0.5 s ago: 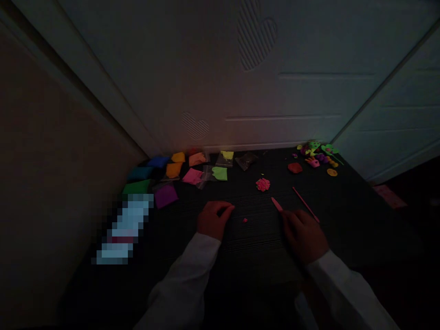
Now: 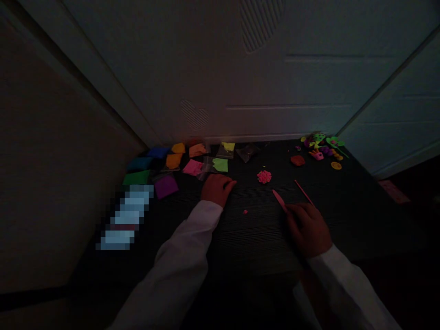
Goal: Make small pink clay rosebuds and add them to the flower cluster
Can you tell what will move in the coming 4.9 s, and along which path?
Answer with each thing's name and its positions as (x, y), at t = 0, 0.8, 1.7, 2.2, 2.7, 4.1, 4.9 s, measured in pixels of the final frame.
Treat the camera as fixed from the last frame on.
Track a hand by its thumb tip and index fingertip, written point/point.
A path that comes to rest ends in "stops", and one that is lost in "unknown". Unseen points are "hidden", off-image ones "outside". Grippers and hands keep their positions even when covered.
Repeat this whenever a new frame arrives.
small pink clay rosebud: (245, 212) (245, 212) (248, 193) stops
left hand: (235, 183)/(233, 184) (229, 180)/(231, 179) (241, 192)/(241, 194) (243, 193)/(247, 195) (243, 191)/(244, 192) (244, 192)/(242, 189) (244, 191)/(243, 189)
right hand: (288, 215)/(286, 206) (248, 217)/(240, 211) (249, 197)/(245, 193) stops

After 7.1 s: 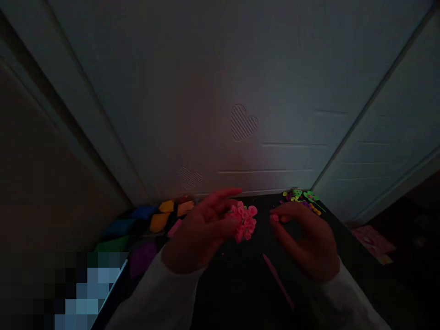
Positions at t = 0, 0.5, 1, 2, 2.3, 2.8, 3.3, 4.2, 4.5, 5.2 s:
small pink clay rosebud: (274, 218) (246, 224) (246, 225) (250, 202) (254, 197) (258, 196) (256, 196) (248, 202) (248, 205) (253, 218)
pink clay flower cluster: (242, 222) (217, 220) (218, 220) (222, 201) (225, 204) (228, 202) (229, 202) (231, 207) (228, 209) (212, 214)
left hand: (240, 222)/(239, 192) (221, 226)/(219, 195) (224, 227)/(223, 198) (223, 199)/(224, 193) (220, 199)/(222, 198) (224, 202)/(228, 195) (228, 203)/(232, 192) (228, 206)/(234, 195) (226, 210)/(230, 197) (211, 208)/(223, 192)
right hand: (275, 223)/(273, 216) (247, 233)/(240, 222) (246, 231)/(242, 221) (253, 209)/(250, 202) (256, 205)/(254, 198) (258, 204)/(257, 195) (258, 204)/(257, 196) (250, 211)/(245, 201) (251, 213)/(246, 204) (255, 226)/(248, 216)

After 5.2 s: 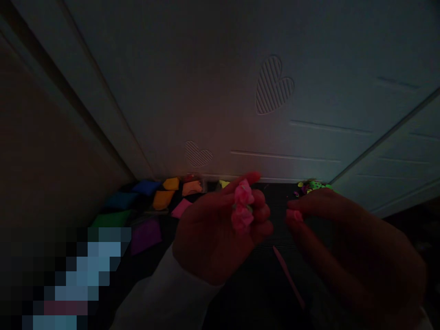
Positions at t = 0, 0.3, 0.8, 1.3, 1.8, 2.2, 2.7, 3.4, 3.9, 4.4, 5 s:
small pink clay rosebud: (294, 216) (296, 218) (294, 221) (296, 220) (299, 221) (295, 236) (296, 232) (300, 230) (301, 229) stops
pink clay flower cluster: (243, 205) (233, 211) (230, 221) (228, 223) (230, 223) (265, 223) (273, 222) (276, 225) stops
left hand: (235, 195)/(256, 174) (228, 195)/(254, 170) (226, 205)/(250, 166) (226, 201)/(252, 173) (230, 201)/(253, 174) (255, 208)/(267, 176) (262, 210)/(267, 179) (267, 217)/(273, 186) (271, 218)/(270, 185) (266, 219)/(266, 186) (270, 217)/(271, 184)
right hand: (295, 227)/(290, 213) (298, 229)/(292, 217) (296, 228)/(290, 216) (296, 228)/(290, 214) (299, 232)/(293, 217) (298, 243)/(285, 226) (298, 247)/(284, 227) (303, 241)/(296, 233) (307, 241)/(295, 227) (310, 239)/(295, 227) (306, 239)/(300, 228)

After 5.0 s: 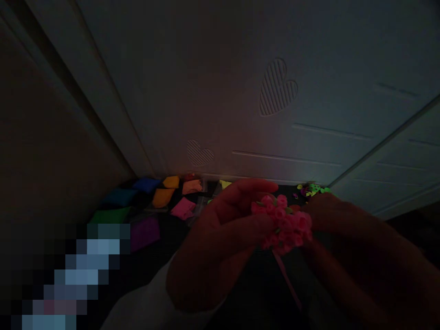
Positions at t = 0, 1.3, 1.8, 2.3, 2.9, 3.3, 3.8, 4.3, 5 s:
small pink clay rosebud: (307, 233) (318, 235) (316, 238) (304, 232) (305, 229) (305, 228) (299, 224) hidden hidden
pink clay flower cluster: (281, 225) (290, 239) (290, 239) (282, 230) (281, 228) (283, 230) (278, 224) (271, 209) (247, 185)
left hand: (274, 219)/(275, 186) (286, 235)/(288, 204) (284, 237)/(289, 205) (279, 234)/(282, 199) (279, 231)/(283, 200) (283, 233)/(286, 200) (281, 229)/(282, 197) (275, 210)/(268, 186) (234, 180)/(241, 174)
right hand: (308, 242)/(304, 231) (314, 243)/(309, 225) (318, 243)/(311, 226) (308, 234)/(300, 222) (315, 236)/(306, 218) (311, 235)/(307, 222) (306, 235)/(298, 218) (312, 214)/(305, 184) (278, 182)/(267, 170)

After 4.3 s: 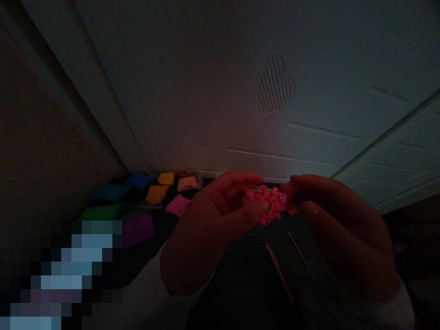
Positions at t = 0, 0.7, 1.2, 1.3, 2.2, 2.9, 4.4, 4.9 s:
pink clay flower cluster: (265, 204) (242, 182) (250, 186) (251, 186) (258, 191) (259, 190) (250, 190) (260, 231)
left hand: (269, 204)/(263, 182) (230, 176)/(237, 171) (249, 184)/(251, 174) (249, 184)/(252, 173) (260, 194)/(259, 176) (257, 191)/(257, 174) (249, 190)/(244, 170) (266, 232)/(260, 213)
right hand: (304, 208)/(298, 179) (273, 179)/(262, 166) (279, 182)/(272, 163) (278, 182)/(272, 163) (275, 188)/(268, 180) (275, 190)/(267, 182) (401, 226)/(387, 194) (287, 300)/(280, 280)

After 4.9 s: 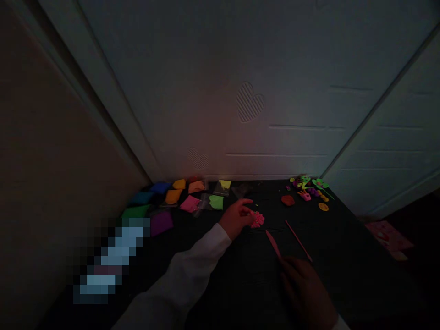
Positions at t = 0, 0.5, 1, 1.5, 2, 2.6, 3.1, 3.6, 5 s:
pink clay flower cluster: (256, 219) (259, 231) (256, 230) (256, 230) hidden hidden hidden hidden hidden
bag of pink clay: (190, 204) (190, 204) (190, 204) (190, 204) (190, 204) (191, 204) (196, 196) (222, 211) (218, 225)
left hand: (259, 219)/(255, 205) (259, 229)/(258, 214) (222, 214)/(223, 206) (203, 218)/(200, 210) (202, 216)/(202, 217) (198, 212)/(199, 214) (197, 210)/(195, 212) (220, 232)/(222, 233) (225, 231)/(226, 227)
right hand: (284, 278)/(279, 263) (290, 276)/(285, 260) (290, 276)/(288, 259) (237, 225)/(233, 212) (234, 232)/(227, 222) (236, 230)/(229, 221) (232, 231)/(228, 220) (226, 235)/(225, 229) (229, 234)/(225, 229)

